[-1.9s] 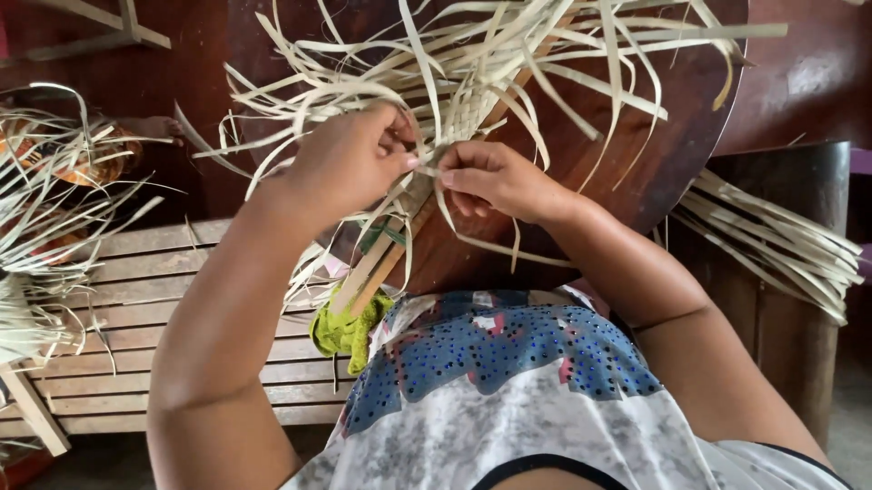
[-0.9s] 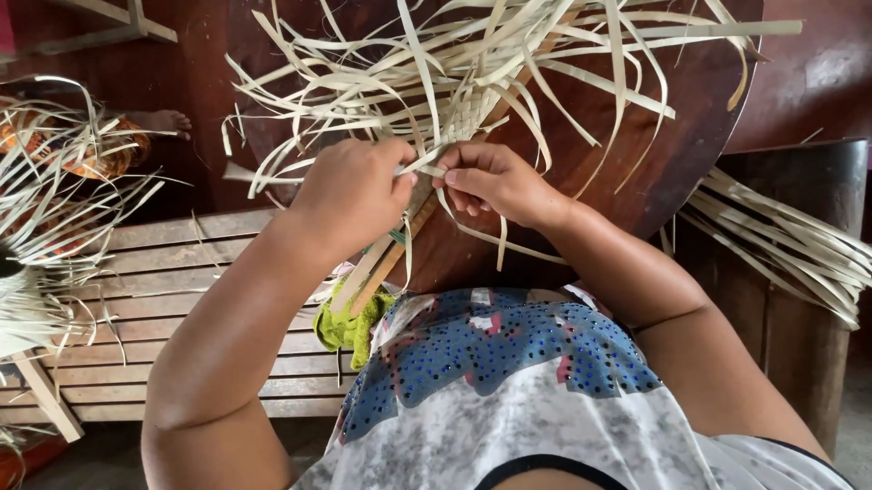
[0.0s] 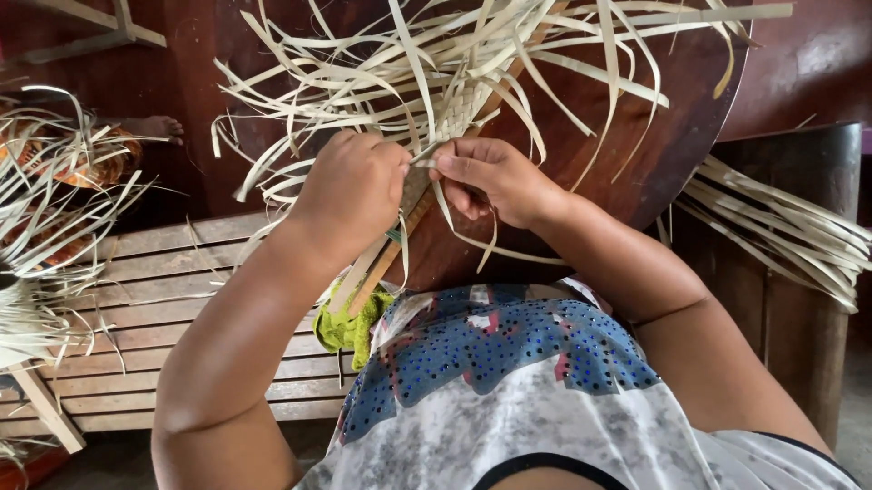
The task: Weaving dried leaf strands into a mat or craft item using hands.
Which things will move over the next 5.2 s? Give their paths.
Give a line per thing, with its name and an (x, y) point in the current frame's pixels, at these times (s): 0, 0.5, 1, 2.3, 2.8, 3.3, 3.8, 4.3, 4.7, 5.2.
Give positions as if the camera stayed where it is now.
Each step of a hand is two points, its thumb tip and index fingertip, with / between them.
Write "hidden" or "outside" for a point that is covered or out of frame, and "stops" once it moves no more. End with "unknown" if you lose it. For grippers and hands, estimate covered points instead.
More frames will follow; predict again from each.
left hand: (407, 169)/(401, 172) (415, 164)/(408, 172) (412, 161)/(409, 167) (414, 149)/(400, 165) (422, 162)/(407, 171) (428, 158)/(424, 159) (430, 160)/(436, 136) (433, 159)/(422, 147) (432, 150)/(415, 173) (430, 151)/(424, 152)
right hand: (442, 160)/(432, 174) (455, 105)/(425, 117) (413, 129)/(448, 142) (434, 189)/(432, 190) (431, 85)/(425, 104) (419, 125)/(467, 133) (439, 126)/(446, 119) (431, 118)/(444, 105) (449, 166)/(457, 164) (543, 258)/(519, 262)

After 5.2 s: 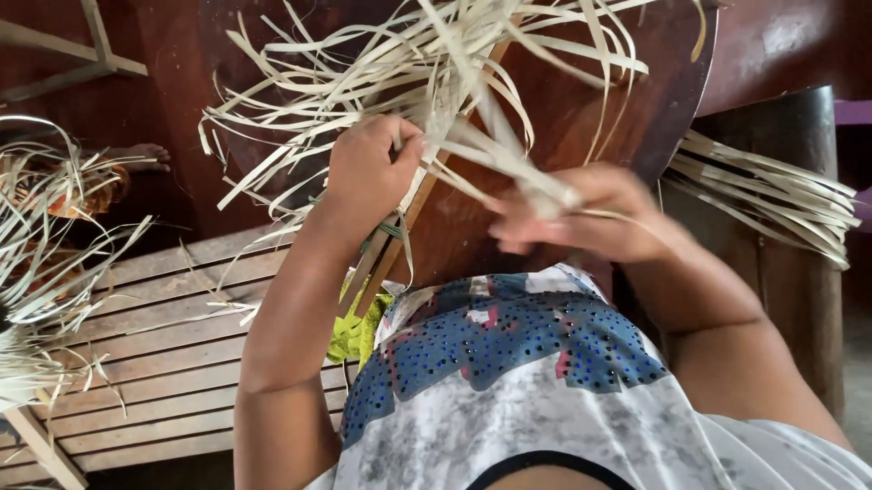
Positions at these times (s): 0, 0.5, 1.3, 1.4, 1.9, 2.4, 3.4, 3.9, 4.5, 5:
partly woven dried leaf strands: (436, 116) (430, 112) (399, 121) (401, 120) (400, 133) (400, 124) (407, 109) (409, 112) stops
left hand: (421, 143)/(416, 144) (425, 115)/(414, 110) (241, 20)/(217, 20) (304, 114)/(299, 107) (380, 134)/(399, 162) (387, 166)/(389, 157) (392, 156)/(394, 157) (392, 161)/(392, 165) (395, 153)/(392, 158) (396, 161)/(396, 158)

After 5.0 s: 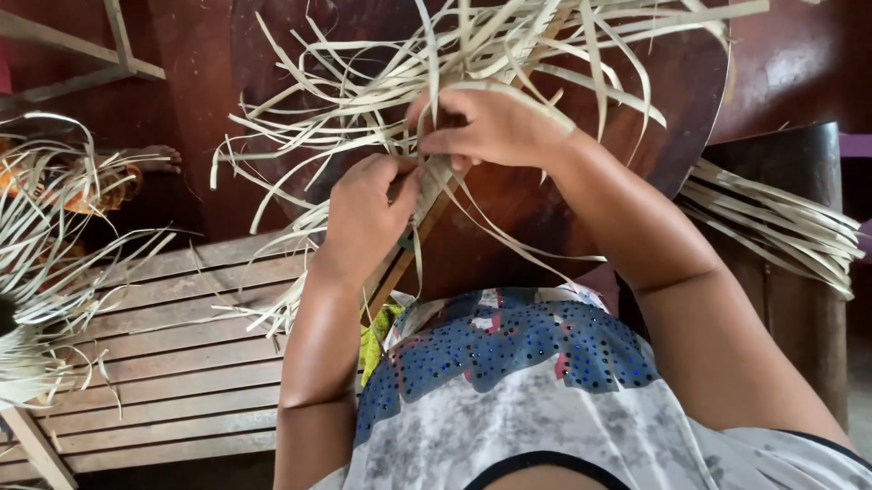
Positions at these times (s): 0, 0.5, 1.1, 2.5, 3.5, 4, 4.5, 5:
partly woven dried leaf strands: (433, 133) (434, 137) (436, 137) (450, 132) (456, 126) stops
left hand: (417, 174)/(416, 171) (418, 171)/(413, 172) (410, 166)/(421, 177) (423, 168)/(424, 170) (428, 161)/(431, 174) (432, 152)/(425, 163) (440, 157)/(439, 158) (442, 157)/(424, 168)
right hand: (425, 145)/(424, 133) (415, 153)/(418, 153) (428, 188)/(426, 190) (461, 56)/(448, 97) (444, 189)/(437, 183) (481, 155)/(483, 151) (448, 190)/(465, 176) (465, 147)/(463, 163)

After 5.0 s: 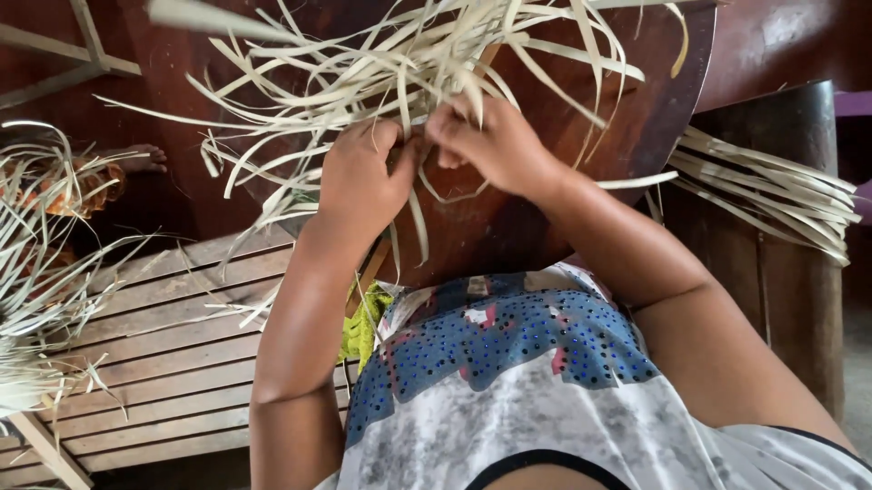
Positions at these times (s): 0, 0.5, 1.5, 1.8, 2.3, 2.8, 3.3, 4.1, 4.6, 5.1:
partly woven dried leaf strands: (425, 109) (427, 100) (433, 108) (427, 115) (423, 111) (412, 111) (394, 114) (420, 100) (409, 103) (407, 109)
left hand: (416, 142)/(398, 154) (414, 135)/(409, 145) (427, 129)/(415, 134) outside (300, 59)/(301, 91) (475, 246)/(481, 212) (459, 205)/(477, 193) (434, 146)/(417, 169) (376, 151)/(373, 151) (370, 148)/(382, 148)
right hand: (436, 131)/(435, 147) (425, 115)/(435, 118) (440, 219)/(423, 204) (472, 276)/(454, 263) (623, 196)/(609, 191) (481, 170)/(474, 160) (415, 123)/(417, 126) (263, 323)/(261, 343) (377, 155)/(361, 155) (402, 132)/(408, 133)

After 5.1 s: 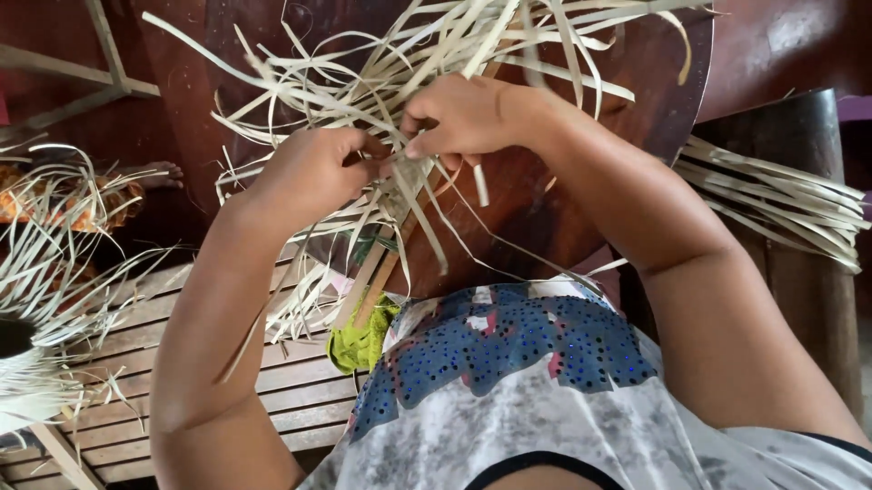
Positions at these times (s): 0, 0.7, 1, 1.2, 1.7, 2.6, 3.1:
left hand: (378, 171)/(390, 171) (397, 189)/(373, 171) (394, 175)/(382, 167) (386, 173)/(382, 173) (382, 182)/(388, 167) (391, 168)/(387, 173) (394, 170)/(386, 173)
right hand: (409, 155)/(414, 156) (406, 160)/(434, 161) (409, 162)/(431, 165) (412, 154)/(406, 125) (418, 177)/(419, 177) (416, 139)/(407, 156) (403, 137)/(426, 159)

